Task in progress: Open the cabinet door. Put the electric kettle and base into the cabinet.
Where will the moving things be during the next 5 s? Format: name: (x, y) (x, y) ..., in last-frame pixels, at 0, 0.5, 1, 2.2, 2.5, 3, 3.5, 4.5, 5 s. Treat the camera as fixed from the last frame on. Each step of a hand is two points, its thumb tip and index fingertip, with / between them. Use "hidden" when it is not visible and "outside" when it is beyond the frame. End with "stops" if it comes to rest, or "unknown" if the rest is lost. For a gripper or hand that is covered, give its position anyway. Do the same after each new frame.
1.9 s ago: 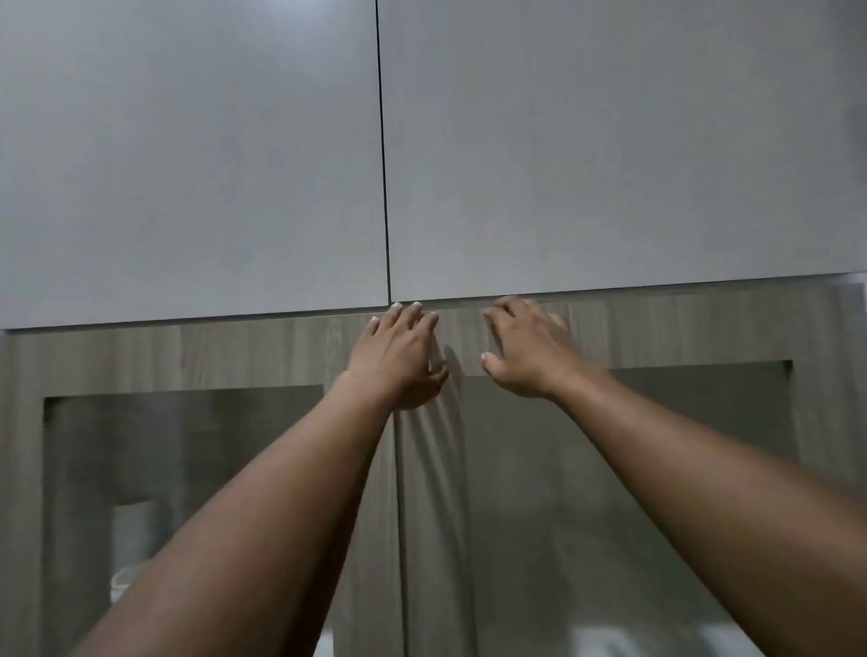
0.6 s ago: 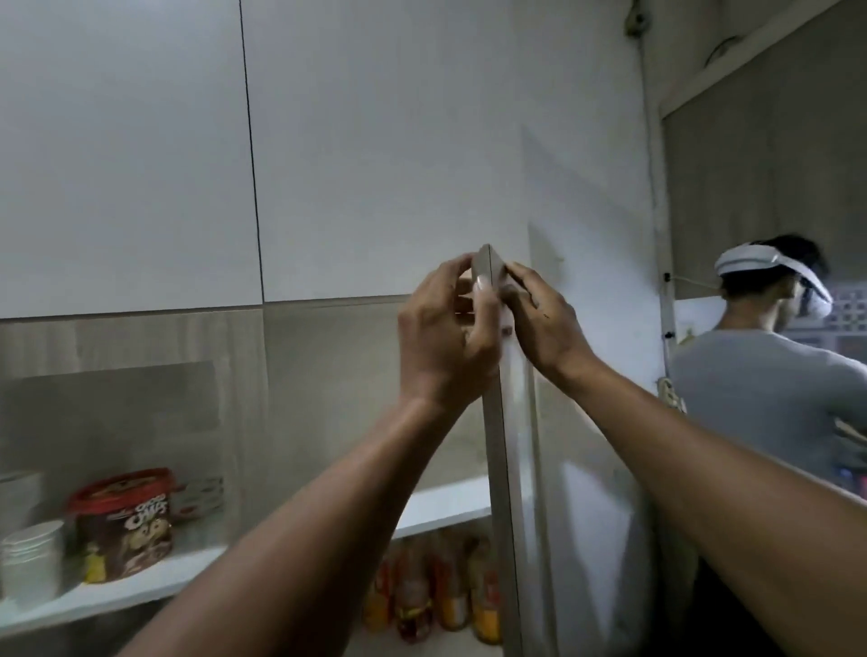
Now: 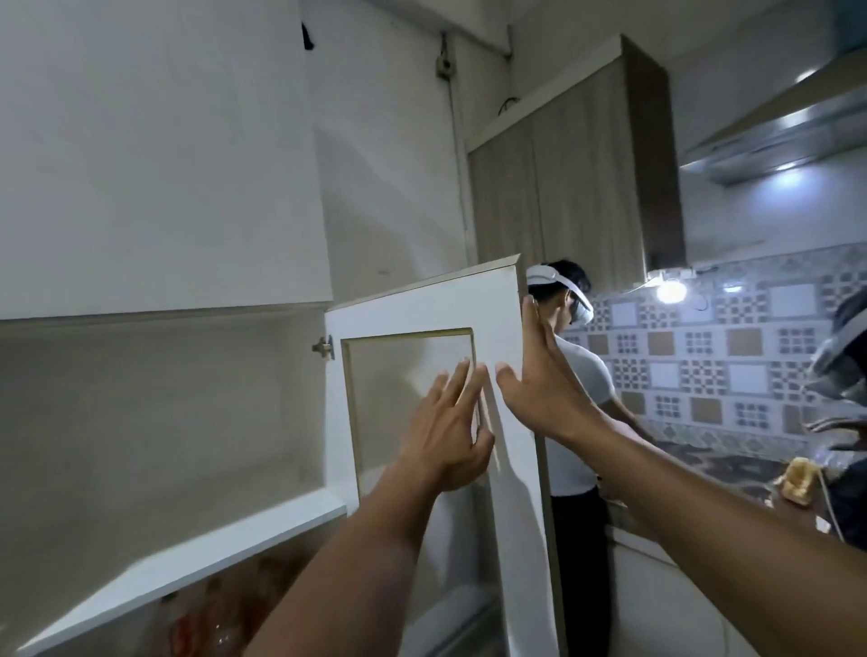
glass-panel cabinet door: (440, 488) (460, 454) (466, 472) hidden hidden hidden hidden hidden hidden
left hand: (491, 423)/(480, 361) (521, 419)/(520, 365) (510, 427)/(509, 374) unknown
right hand: (493, 362)/(527, 295) (560, 384)/(573, 328) (532, 391)/(539, 340) unknown

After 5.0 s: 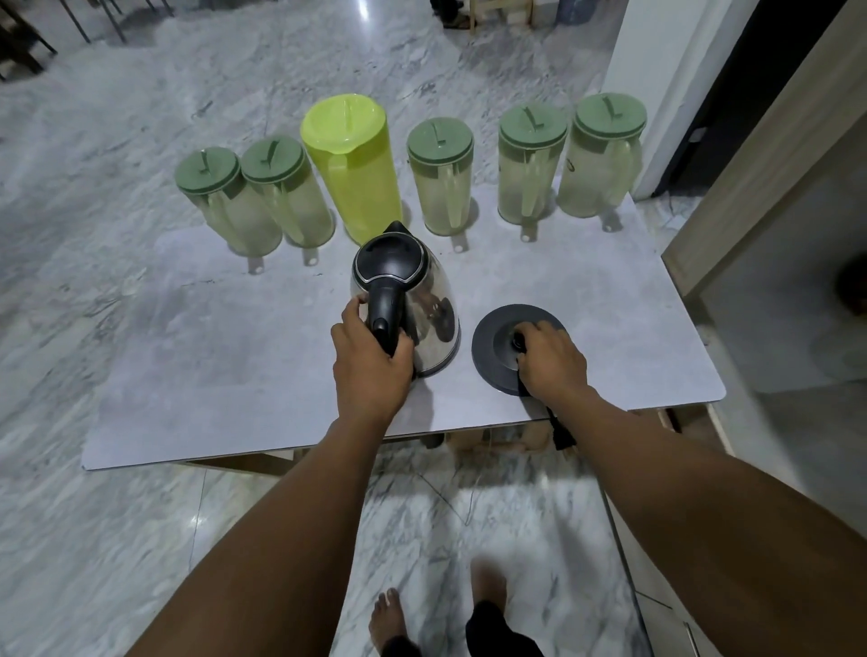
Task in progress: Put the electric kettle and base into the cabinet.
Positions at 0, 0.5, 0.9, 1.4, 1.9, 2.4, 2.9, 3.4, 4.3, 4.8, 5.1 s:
steel electric kettle: (406, 303) (395, 326) (397, 334) (401, 338) (394, 345) (385, 410) hidden hidden hidden hidden hidden
black round kettle base: (519, 348) (515, 358) (529, 359) (528, 372) (529, 383) (617, 405) outside hidden hidden hidden hidden
left hand: (402, 332)/(364, 295) (397, 353)/(362, 321) (392, 359)/(356, 330) (391, 361)/(357, 344) (394, 367)/(366, 373) (394, 362)/(369, 366) outside unknown
right hand: (529, 361)/(523, 335) (518, 395)/(534, 361) (530, 417)/(540, 400) (532, 382)/(530, 353) (534, 401)/(543, 427) (633, 428)/(640, 425) outside unknown

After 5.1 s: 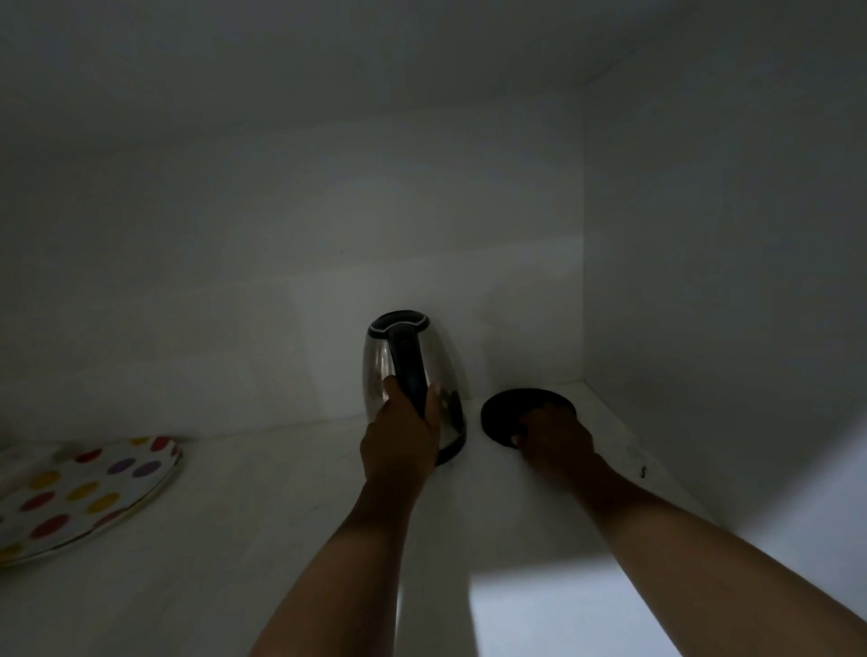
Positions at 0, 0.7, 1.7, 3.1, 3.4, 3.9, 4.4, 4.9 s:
steel electric kettle: (412, 387) (461, 323) (526, 356) (540, 359) (541, 360) (528, 374) stops
black round kettle base: (527, 417) (526, 415) (541, 429) stops
left hand: (433, 383)/(390, 376) (469, 319)/(437, 324) (536, 346)/(500, 344) (561, 356)/(513, 346) (568, 359)/(519, 348) (561, 412)/(512, 375) outside/(551, 599) unknown
right hand: (517, 436)/(523, 426) (537, 425)/(556, 447) (560, 475)/(563, 483) (551, 489)/(556, 452) (555, 492)/(556, 452) (585, 540)/(581, 491) outside unknown

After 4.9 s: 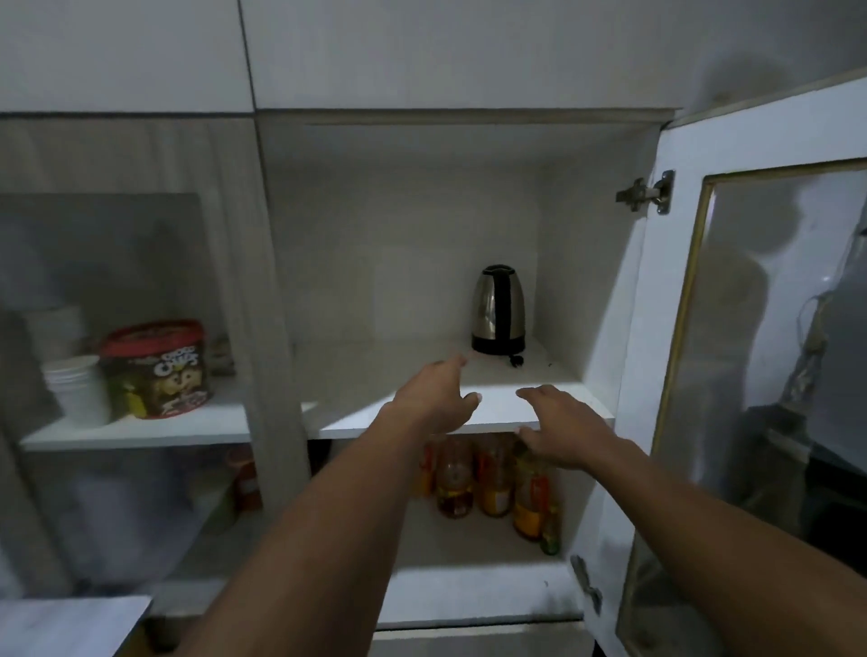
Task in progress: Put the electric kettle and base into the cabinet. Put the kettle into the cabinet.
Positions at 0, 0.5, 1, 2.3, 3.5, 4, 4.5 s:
clear pitcher with green lid: hidden outside outside outside (454, 327) (462, 315) (470, 309)
clear pitcher with green lid: hidden outside outside outside (390, 343) (423, 316) (435, 311)
left hand: (479, 392)/(462, 358) outside outside outside (395, 310)/(390, 315) (430, 314)/(422, 317) (447, 310)/(434, 310)
right hand: (516, 427)/(519, 387) (127, 584)/(135, 524) outside outside (457, 303)/(461, 306) (460, 317)/(460, 316) (465, 310)/(466, 315)

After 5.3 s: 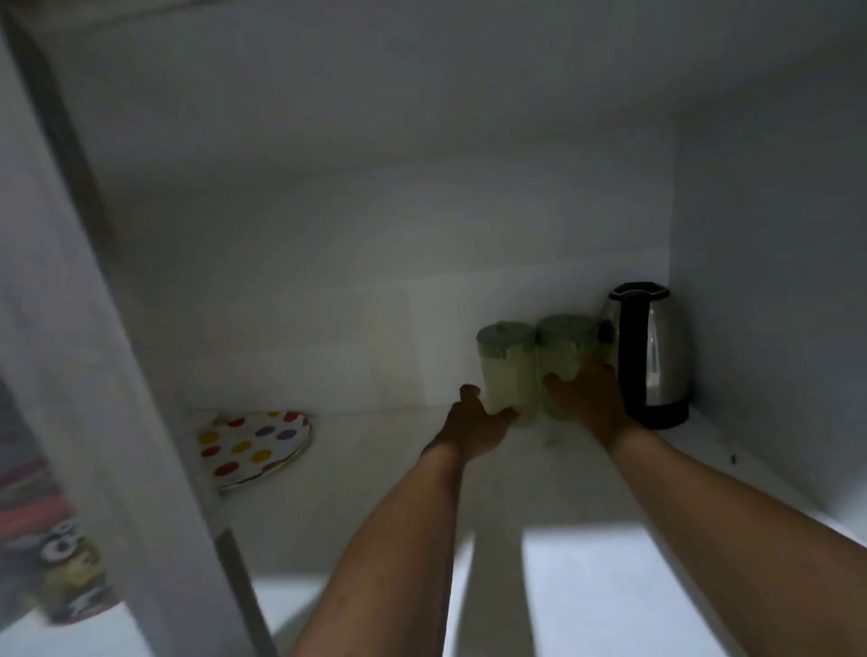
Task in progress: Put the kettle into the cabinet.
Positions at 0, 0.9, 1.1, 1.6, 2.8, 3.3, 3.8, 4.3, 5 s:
yellow plastic pitcher: hidden hidden hidden hidden hidden (452, 533) (399, 394) (391, 372) (383, 371)
clear pitcher with green lid: outside outside outside outside hidden (597, 456) (466, 390) (453, 372) (445, 370)

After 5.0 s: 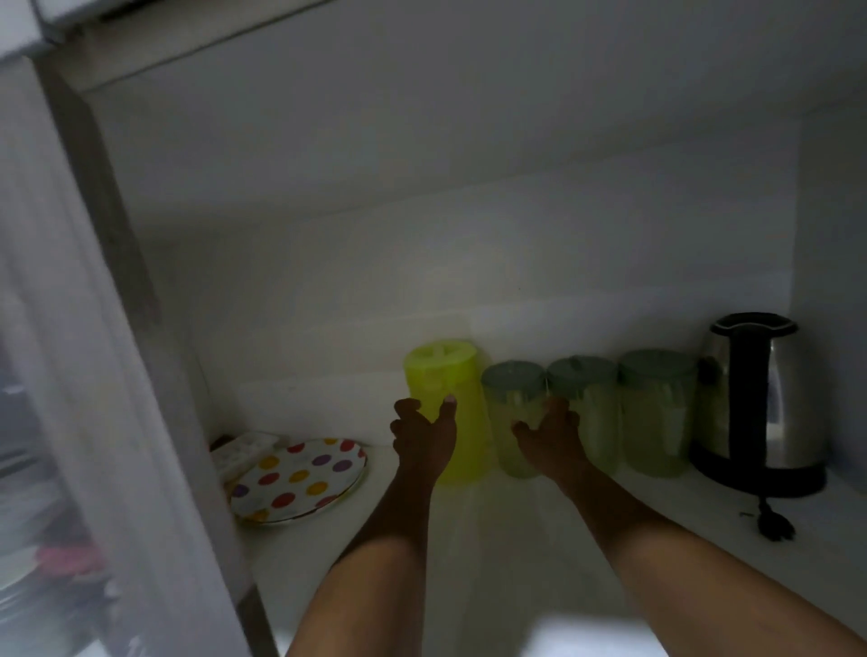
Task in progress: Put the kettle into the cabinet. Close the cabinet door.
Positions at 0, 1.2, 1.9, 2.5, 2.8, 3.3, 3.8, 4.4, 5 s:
clear pitcher with green lid: hidden hidden hidden hidden hidden hidden (734, 633) (648, 463) (705, 568)
clear pitcher with green lid: hidden hidden hidden hidden hidden hidden outside (556, 471) (574, 551)

